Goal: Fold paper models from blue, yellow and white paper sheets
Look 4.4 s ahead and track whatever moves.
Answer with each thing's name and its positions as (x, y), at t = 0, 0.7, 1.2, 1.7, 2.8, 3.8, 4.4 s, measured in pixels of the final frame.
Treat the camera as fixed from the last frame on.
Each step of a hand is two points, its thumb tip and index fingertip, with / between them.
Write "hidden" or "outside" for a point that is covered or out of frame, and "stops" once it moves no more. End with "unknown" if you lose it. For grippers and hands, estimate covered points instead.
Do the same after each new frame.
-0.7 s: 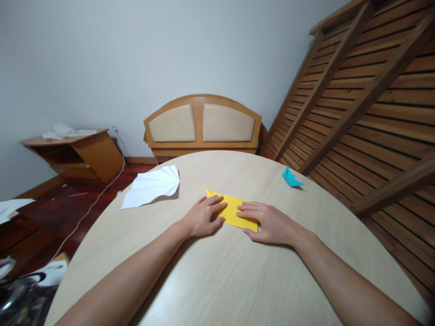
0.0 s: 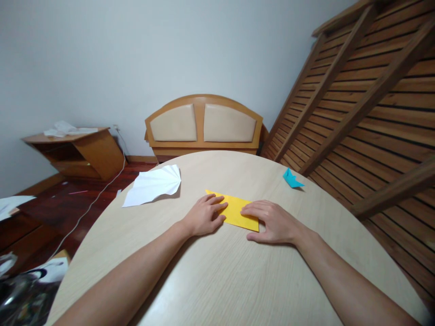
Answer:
yellow folded paper: (235, 211) (234, 209) (236, 211) (232, 205) (233, 207) (233, 208) (233, 223)
left hand: (225, 217)/(228, 205) (226, 221)/(233, 210) (226, 226)/(241, 214) (228, 219)/(235, 210) (232, 221)/(236, 213) (226, 219)/(234, 209) (228, 219)/(238, 219)
right hand: (249, 232)/(241, 216) (246, 211)/(244, 211) (243, 204)/(240, 200) (230, 224)/(228, 205) (234, 218)/(229, 201) (243, 210)/(243, 199) (237, 222)/(235, 228)

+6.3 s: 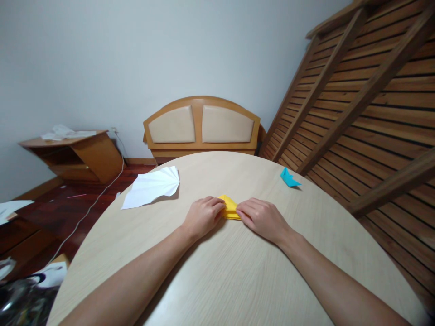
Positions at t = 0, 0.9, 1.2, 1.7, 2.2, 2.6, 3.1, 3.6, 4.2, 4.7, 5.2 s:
yellow folded paper: (230, 208) (230, 208) (232, 206) (232, 207) (227, 211) (227, 214) (230, 213) (235, 226) (231, 217) (230, 218) (234, 220)
left hand: (221, 210)/(225, 210) (217, 202)/(226, 199) (219, 201)/(226, 197) (220, 206)/(229, 197) (212, 203)/(221, 194) (211, 204)/(222, 200) (224, 214)/(230, 202) (231, 223)/(234, 219) (225, 217)/(228, 202) (229, 222)/(229, 202) (226, 228)/(233, 209)
right hand: (239, 211)/(236, 214) (237, 217)/(235, 189) (229, 211)/(235, 186) (237, 206)/(238, 191) (244, 206)/(232, 195) (245, 209)/(229, 198) (242, 218)/(229, 209) (239, 215)/(227, 206) (231, 224)/(230, 204) (229, 222)/(227, 203) (234, 225)/(229, 203)

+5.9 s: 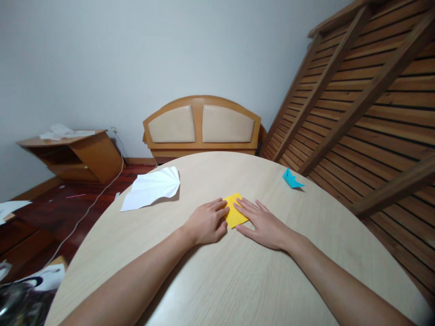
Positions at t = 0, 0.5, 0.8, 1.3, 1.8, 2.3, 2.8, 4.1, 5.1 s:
yellow folded paper: (235, 211) (233, 210) (233, 211) (238, 223) (237, 216) (233, 212) (233, 211) (230, 206) (231, 203)
left hand: (227, 224)/(231, 213) (227, 225)/(233, 217) (226, 218)/(230, 217) (230, 227)/(236, 222) (228, 233)/(235, 219) (229, 224)/(231, 224) (230, 227)/(226, 224) (221, 210)/(224, 208) (227, 216)/(231, 213)
right hand: (237, 227)/(232, 204) (236, 227)/(230, 207) (237, 227)/(231, 212) (234, 228)/(232, 204) (239, 220)/(234, 203) (239, 223)/(231, 212) (240, 219)/(237, 220) (229, 237)/(226, 211) (256, 211)/(241, 206)

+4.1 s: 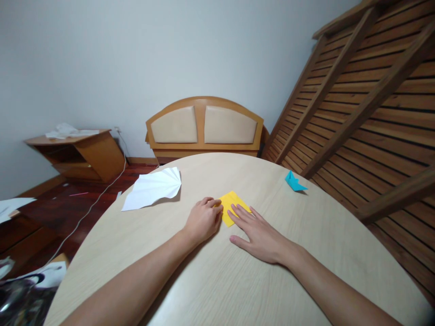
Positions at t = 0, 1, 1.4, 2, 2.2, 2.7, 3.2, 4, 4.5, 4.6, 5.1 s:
yellow folded paper: (231, 208) (231, 205) (233, 205) (238, 208) (239, 210) (230, 218) (235, 218) stops
left hand: (221, 212)/(225, 210) (228, 218)/(231, 215) (227, 218)/(231, 215) (223, 213)/(225, 205) (228, 217)/(233, 211) (226, 221)/(230, 212) (228, 231)/(232, 209) (229, 233)/(236, 218) (228, 233)/(237, 220) unknown
right hand: (229, 240)/(226, 213) (257, 214)/(242, 209) (260, 210)/(252, 213) (244, 227)/(235, 218) (240, 230)/(232, 220) (244, 226)/(232, 223) (253, 211)/(241, 211) (257, 218)/(242, 217) (257, 217)/(242, 217) (257, 217)/(242, 218) (254, 218)/(241, 217)

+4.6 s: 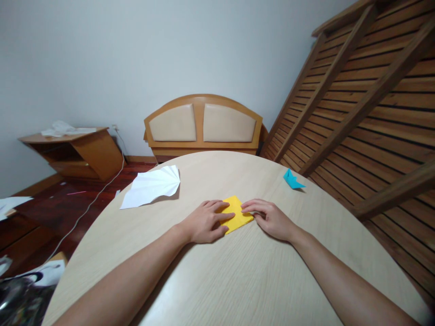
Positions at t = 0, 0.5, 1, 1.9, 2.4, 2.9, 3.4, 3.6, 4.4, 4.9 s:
yellow folded paper: (235, 215) (235, 215) (235, 216) (238, 221) (239, 222) (239, 221) (238, 221) (236, 222) (230, 223) (230, 222)
right hand: (256, 214)/(241, 215) (252, 215)/(240, 215) (250, 220)/(239, 219) (239, 217)/(241, 216) (243, 213)/(243, 215) (242, 219)/(236, 213) (240, 219)/(236, 208) (239, 219)/(232, 213) (231, 228)/(226, 220) (231, 230)/(224, 221)

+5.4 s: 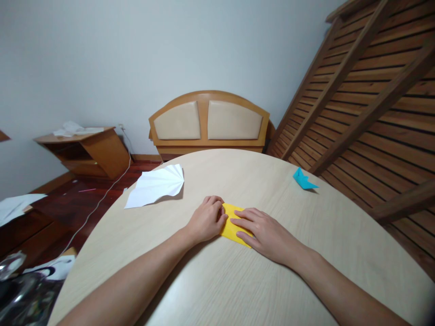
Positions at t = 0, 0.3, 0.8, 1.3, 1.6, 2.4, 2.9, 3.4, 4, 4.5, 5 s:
yellow folded paper: (236, 225) (237, 225) (235, 222) (236, 219) (236, 219) (235, 220) (238, 221) (238, 220) (239, 222) (245, 229) (244, 229)
left hand: (226, 214)/(224, 216) (226, 215)/(225, 216) (224, 211)/(222, 210) (227, 213)/(222, 204) (224, 210)/(221, 202) (222, 208)/(217, 197) (236, 226)/(237, 223) (238, 230)/(236, 227) (237, 232)/(236, 228) (239, 240)/(241, 232) (239, 241)/(240, 233)
right hand: (237, 232)/(228, 223) (237, 235)/(228, 223) (237, 231)/(229, 220) (238, 229)/(231, 217) (238, 229)/(231, 218) (238, 229)/(230, 217) (245, 219)/(235, 216) (244, 225)/(235, 211) (246, 219)/(235, 210) (246, 215)/(244, 214) (244, 215)/(245, 213)

